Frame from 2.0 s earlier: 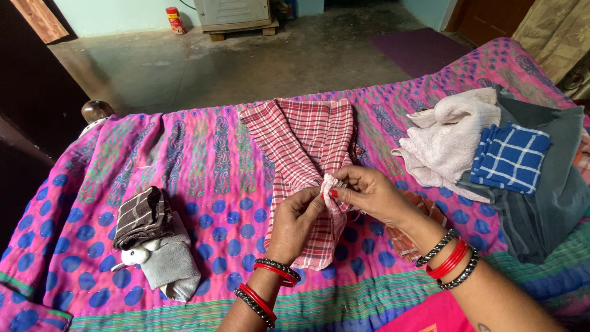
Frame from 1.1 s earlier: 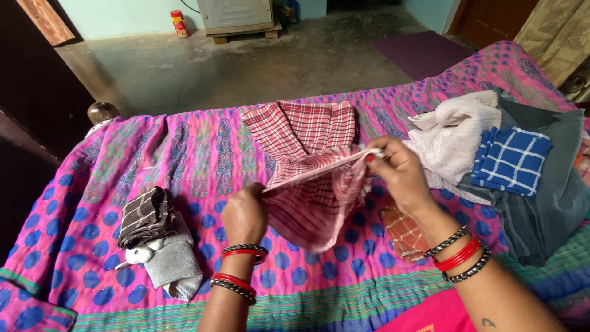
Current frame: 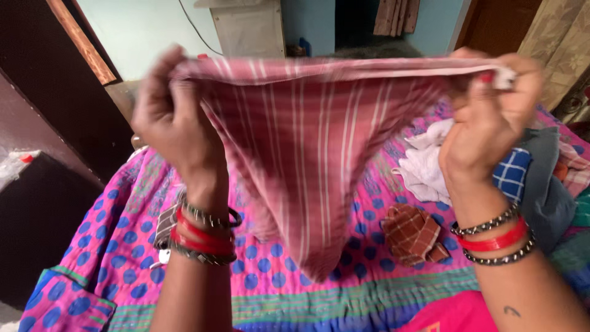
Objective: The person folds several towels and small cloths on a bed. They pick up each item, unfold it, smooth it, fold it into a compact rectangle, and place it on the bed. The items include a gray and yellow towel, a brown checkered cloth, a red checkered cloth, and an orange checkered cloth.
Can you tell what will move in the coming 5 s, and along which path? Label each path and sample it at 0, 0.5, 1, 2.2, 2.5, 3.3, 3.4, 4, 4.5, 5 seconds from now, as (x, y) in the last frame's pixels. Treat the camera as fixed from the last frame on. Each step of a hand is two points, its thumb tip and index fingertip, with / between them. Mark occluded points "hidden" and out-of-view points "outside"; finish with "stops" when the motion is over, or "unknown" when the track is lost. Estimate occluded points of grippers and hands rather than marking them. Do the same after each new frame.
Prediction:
red and white plaid cloth: (304, 148) (307, 188) (309, 125) (299, 172) (307, 235) (298, 216) (300, 215) (302, 211) (300, 217) (304, 212)
left hand: (180, 69)/(174, 42) (211, 73)/(218, 80) (208, 135)/(217, 134) (232, 214)/(242, 213) (257, 289)/(258, 272) (324, 249)/(329, 246) (324, 252)/(330, 245) (327, 253)/(336, 246) (330, 248)/(338, 240) (332, 245)/(339, 238)
right hand: (469, 74)/(486, 67) (371, 70)/(372, 66) (396, 111)/(398, 106) (398, 192)/(389, 185) (393, 253)/(385, 253) (332, 181)/(329, 171) (339, 169)/(343, 155) (339, 150)/(342, 138) (327, 178)/(331, 181) (335, 176)/(343, 182)

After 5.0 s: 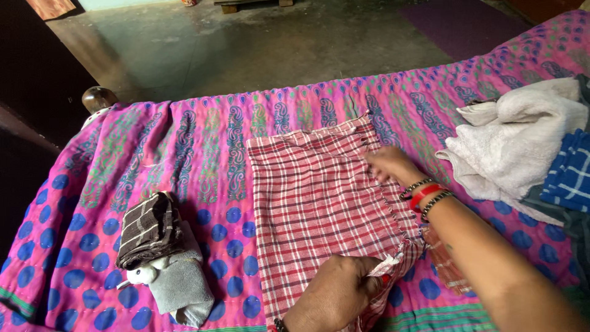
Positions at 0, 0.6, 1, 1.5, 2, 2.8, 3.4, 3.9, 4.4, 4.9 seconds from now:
red and white plaid cloth: (327, 212) (328, 212) (329, 214) (323, 227) (350, 223) (352, 218) (335, 251) (325, 215) stops
left hand: (374, 282)/(383, 270) (357, 267)/(364, 259) (354, 257)/(358, 255) (354, 259)/(349, 257) (260, 181)/(254, 183) (259, 281)/(261, 270) (251, 231)/(245, 223) (241, 175)/(233, 173) (297, 205)/(289, 180) (233, 243)/(235, 232)
right hand: (365, 159)/(374, 166) (351, 145)/(350, 139) (360, 130)/(359, 121) (384, 231)/(374, 218) (441, 137)/(439, 139) (492, 235)/(476, 227) (414, 172)/(412, 177) (371, 134)/(370, 133) (340, 172)/(335, 149) (357, 198)/(354, 174)

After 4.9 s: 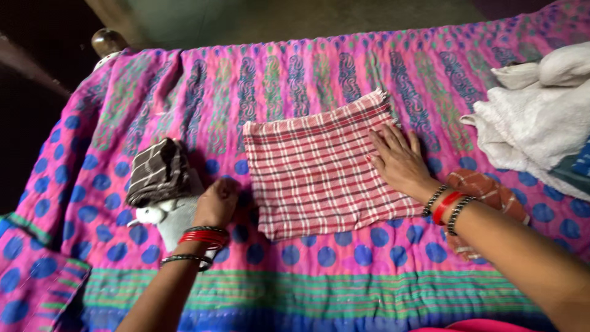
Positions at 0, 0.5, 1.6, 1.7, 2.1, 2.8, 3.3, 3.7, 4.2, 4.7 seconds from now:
left hand: (241, 197)/(243, 187) (262, 223)/(264, 198) (272, 211)/(275, 211) (274, 209)/(276, 219) (276, 208)/(275, 219) (267, 244)/(266, 240) (328, 224)/(318, 187) (287, 197)/(255, 171) (307, 163)/(293, 139) (265, 157)/(249, 132)
right hand: (368, 159)/(367, 135) (354, 192)/(341, 169) (354, 192)/(342, 169) (354, 192)/(341, 169) (354, 192)/(341, 169) (356, 192)/(343, 169) (332, 216)/(327, 187) (389, 171)/(392, 140) (322, 158)/(316, 134) (387, 135)/(389, 111)

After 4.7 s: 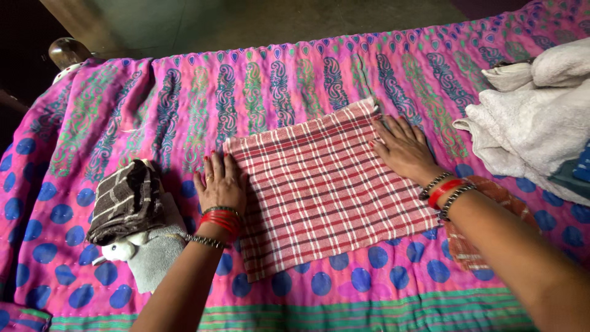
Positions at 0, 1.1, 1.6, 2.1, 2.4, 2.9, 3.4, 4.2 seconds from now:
red and white plaid cloth: (323, 189) (326, 193) (319, 180) (318, 179) (318, 179) (318, 179) (322, 176) (348, 161)
left hand: (247, 173)/(228, 148) (246, 225)/(253, 217) (238, 168)/(235, 168) (275, 175)/(268, 146) (309, 188)/(294, 155) (273, 194)/(242, 159) (258, 196)/(223, 168) (346, 185)/(331, 144)
right hand: (375, 144)/(376, 118) (407, 190)/(396, 186) (386, 143)/(381, 140) (351, 152)/(352, 125) (311, 188)/(310, 158) (368, 162)/(372, 133) (327, 208)/(318, 180) (348, 154)/(337, 153)

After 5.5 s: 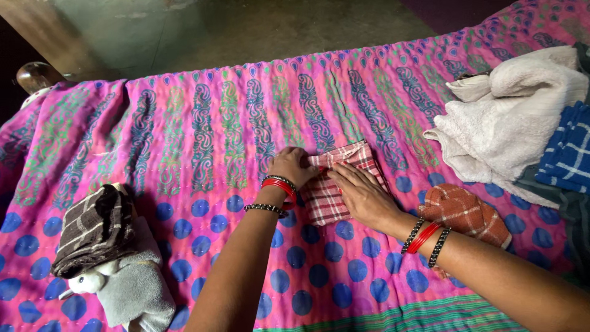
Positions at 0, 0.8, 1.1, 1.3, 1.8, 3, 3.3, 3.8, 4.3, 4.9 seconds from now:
red and white plaid cloth: (343, 183) (340, 183) (337, 183) (328, 180) (148, 172) (155, 171) stops
orange checkered cloth: (463, 221) (463, 221) (463, 221) (463, 221) (463, 221) (465, 250) (403, 238) (361, 227) (331, 126) (323, 193)
left hand: (317, 171)/(306, 153) (329, 199)/(303, 158) (327, 182)/(315, 169) (306, 180)/(302, 170) (158, 180)/(153, 185) (240, 195)/(236, 202) (288, 200)/(291, 195) (304, 189)/(299, 165) (205, 134)/(194, 120) (242, 186)/(223, 180)
right hand: (345, 194)/(333, 172) (349, 173)/(346, 145) (349, 172)/(353, 139) (345, 175)/(358, 139) (341, 187)/(346, 153) (419, 224)/(422, 207) (365, 198)/(367, 195) (356, 166)/(364, 162) (451, 97)/(457, 93) (404, 165)/(410, 169)

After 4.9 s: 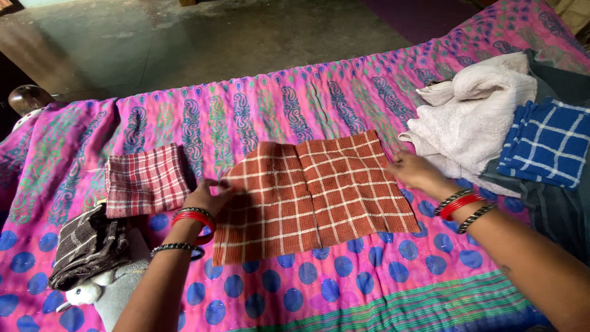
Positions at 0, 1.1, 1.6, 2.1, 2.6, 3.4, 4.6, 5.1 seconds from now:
orange checkered cloth: (312, 196) (317, 197) (317, 197) (317, 197) (317, 197) (317, 197) (317, 197) (312, 180)
left hand: (233, 195)/(214, 190) (306, 203)/(299, 175) (261, 190)/(246, 168) (295, 209)/(287, 180) (266, 212)/(250, 184) (288, 187)/(277, 164) (274, 256)/(285, 223) (231, 222)/(235, 212)
right hand: (388, 167)/(394, 171) (315, 206)/(309, 181) (354, 166)/(356, 142) (333, 197)/(329, 172) (361, 191)/(360, 165) (315, 175)/(313, 152) (358, 243)/(337, 218) (405, 194)/(398, 188)

